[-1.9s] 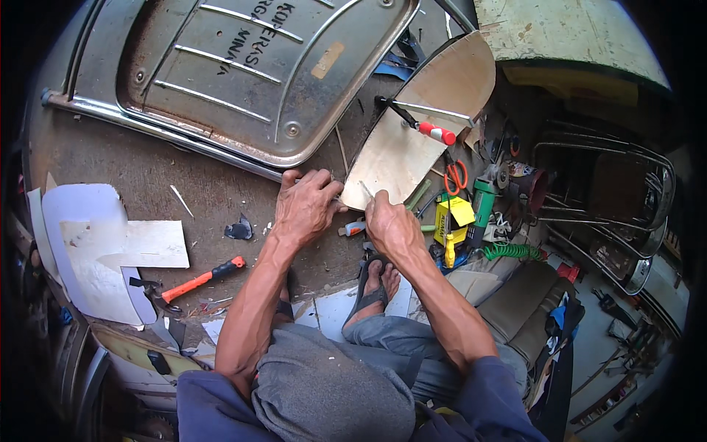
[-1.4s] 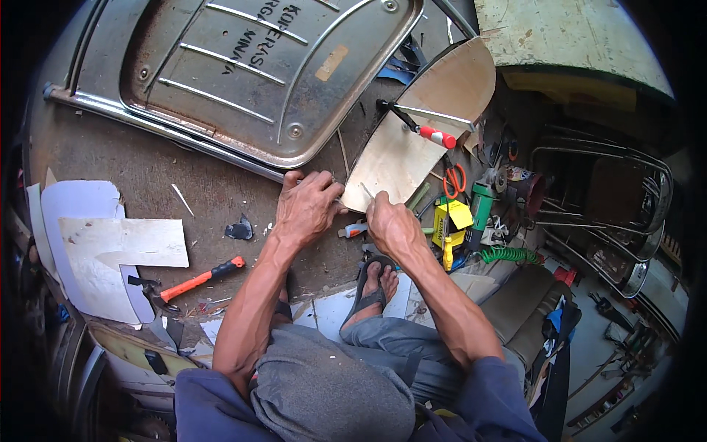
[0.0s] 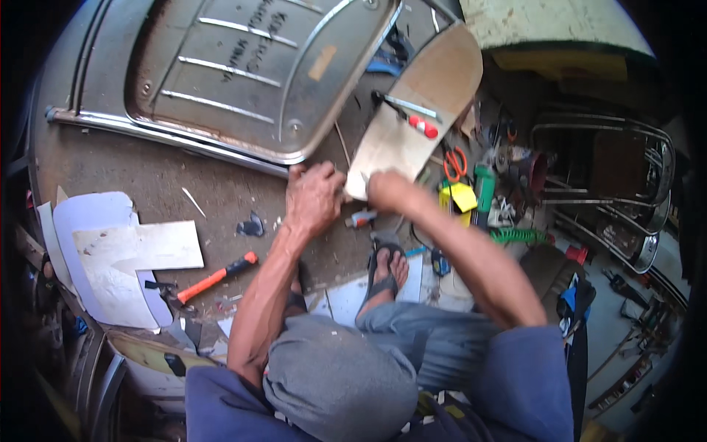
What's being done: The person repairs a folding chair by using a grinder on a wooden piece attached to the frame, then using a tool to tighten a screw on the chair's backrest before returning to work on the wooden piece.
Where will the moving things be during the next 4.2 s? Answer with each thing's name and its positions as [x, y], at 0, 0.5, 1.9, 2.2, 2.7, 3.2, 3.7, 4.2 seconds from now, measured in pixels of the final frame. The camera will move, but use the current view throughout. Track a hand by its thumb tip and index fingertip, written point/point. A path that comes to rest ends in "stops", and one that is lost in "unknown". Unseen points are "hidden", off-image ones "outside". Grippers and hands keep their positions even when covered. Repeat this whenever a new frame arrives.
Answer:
right hand: [373, 198]/[379, 194] [373, 190]/[380, 194] [397, 183]/[397, 177] [391, 174]/[393, 170] [395, 176]/[398, 172] [392, 178]/[393, 174] [396, 169]/[390, 164] [387, 190]/[391, 182]

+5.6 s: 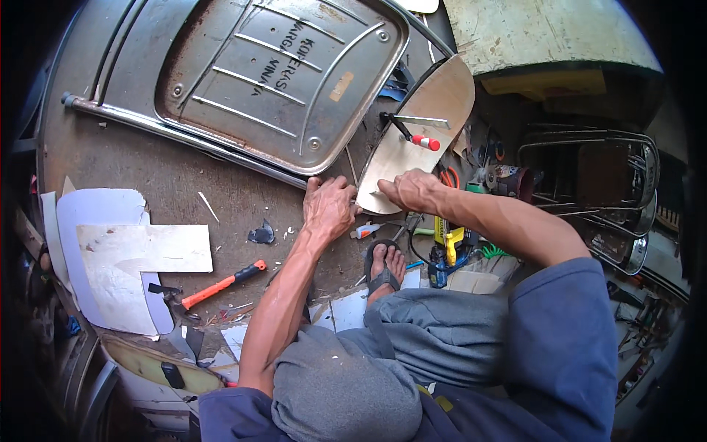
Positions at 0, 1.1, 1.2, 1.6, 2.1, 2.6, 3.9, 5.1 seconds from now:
thin metal pointed tool: [377, 192] [373, 186] [372, 186] [369, 184] [377, 184] [375, 184] [389, 183] [376, 186]

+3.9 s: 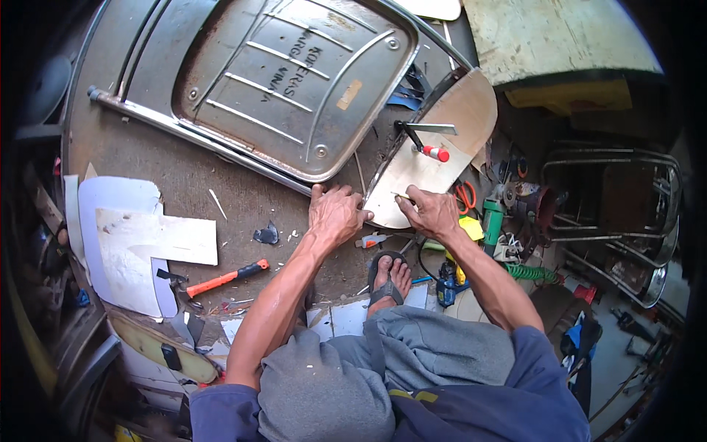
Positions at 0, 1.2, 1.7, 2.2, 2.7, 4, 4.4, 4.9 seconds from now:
thin metal pointed tool: [401, 196] [389, 197] [384, 200] [382, 198] [387, 199] [419, 220] hidden hidden
orange-handled scissors: [464, 193] [464, 193] [464, 193] [464, 193] [464, 193] [464, 193] [464, 193] [479, 202]
right hand: [399, 202]/[412, 202] [401, 201]/[408, 194] [402, 199]/[407, 196] [401, 199]/[405, 196] [402, 203]/[405, 196] [423, 229]/[431, 236] [435, 244]/[437, 244] [471, 201]/[477, 191]

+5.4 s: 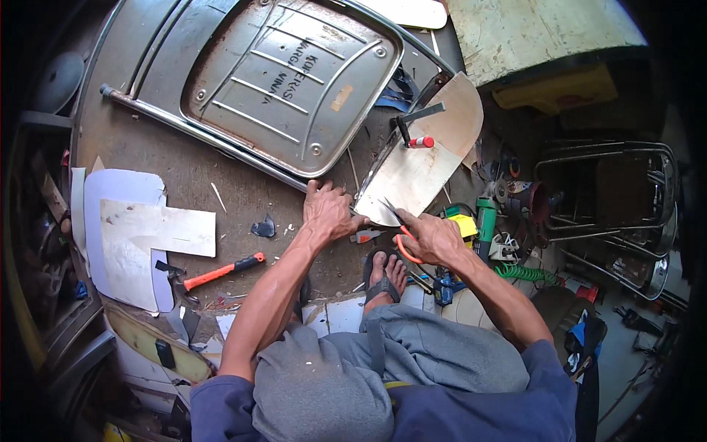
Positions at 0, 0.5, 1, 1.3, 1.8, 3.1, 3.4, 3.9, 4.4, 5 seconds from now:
orange-handled scissors: [404, 230] [403, 228] [405, 225] [399, 232] [403, 237] [394, 215] [396, 227] [438, 253] hidden hidden
left hand: [367, 222]/[344, 205] [367, 223]/[345, 206] [364, 223]/[341, 205] [363, 223]/[339, 205] [363, 222]/[340, 204] [365, 222]/[341, 205] [364, 223]/[341, 206] [358, 190]/[359, 181] [375, 195]/[375, 186] [368, 198]/[376, 195]
right hand: [401, 241]/[404, 213] [407, 237]/[403, 213] [400, 234]/[394, 210] [390, 238]/[389, 214] [391, 244]/[396, 219] [374, 220]/[386, 202] [378, 236]/[386, 214] [425, 263]/[438, 244] [423, 253]/[428, 239] [419, 248]/[422, 236]

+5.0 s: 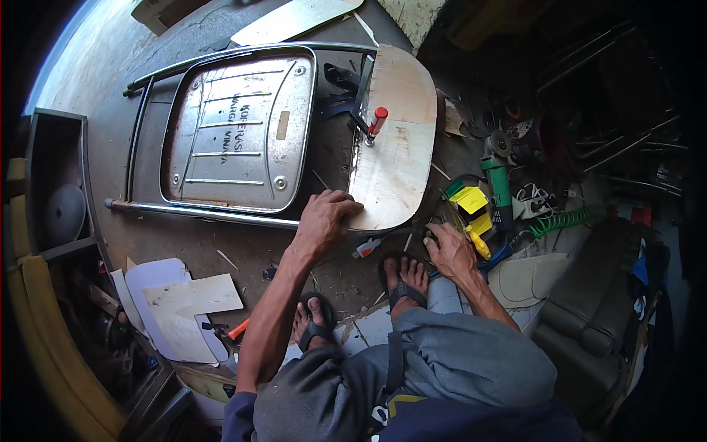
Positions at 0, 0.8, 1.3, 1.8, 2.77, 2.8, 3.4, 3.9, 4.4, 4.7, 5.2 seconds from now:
left hand: [351, 214]/[359, 207] [351, 210]/[355, 206] [355, 210]/[354, 206] [359, 218]/[354, 208] [348, 221]/[356, 202] [347, 220]/[354, 201] [346, 223]/[354, 203] [366, 235]/[345, 196] [363, 200]/[339, 202] [360, 193]/[338, 208] [362, 191]/[351, 201]
right hand: [428, 241]/[430, 225] [393, 224]/[393, 225] [393, 225]/[393, 227] [394, 224]/[393, 229] [424, 148]/[438, 136] [419, 146]/[435, 134] [404, 144]/[427, 128] [396, 74]/[406, 58] [380, 61]/[384, 52] [378, 59]/[381, 53] [384, 52]/[387, 54]

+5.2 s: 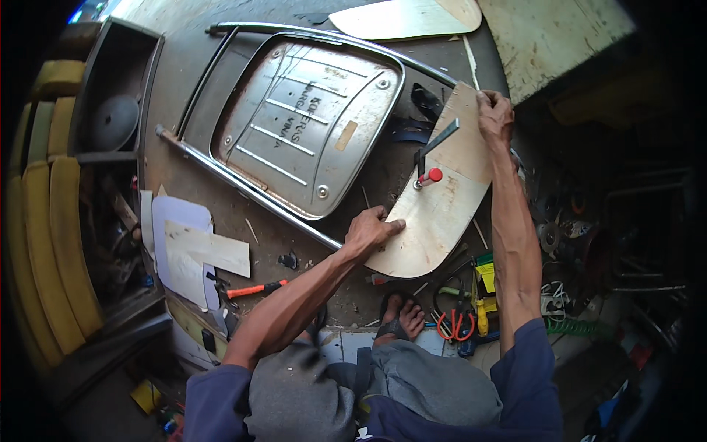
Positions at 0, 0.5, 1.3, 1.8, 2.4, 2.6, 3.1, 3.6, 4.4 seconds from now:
red-handled bar clamp: [426, 169] [426, 169] [427, 175] [416, 177] [418, 175] [412, 173] [420, 176] stops
left hand: [401, 224]/[388, 229] [408, 223]/[399, 226] [418, 222]/[409, 223] [420, 219]/[415, 220] [420, 217]/[415, 219] [418, 216]/[416, 216] [412, 214]/[410, 212] [415, 215]/[409, 220] [406, 223]/[393, 230]
right hand: [480, 92]/[482, 94] [483, 91]/[494, 91] [439, 176]/[466, 174] [435, 177]/[444, 166] [441, 176]/[451, 169] [437, 173]/[452, 168] [440, 174]/[464, 171] [543, 131]/[534, 134] [503, 104]/[503, 123]

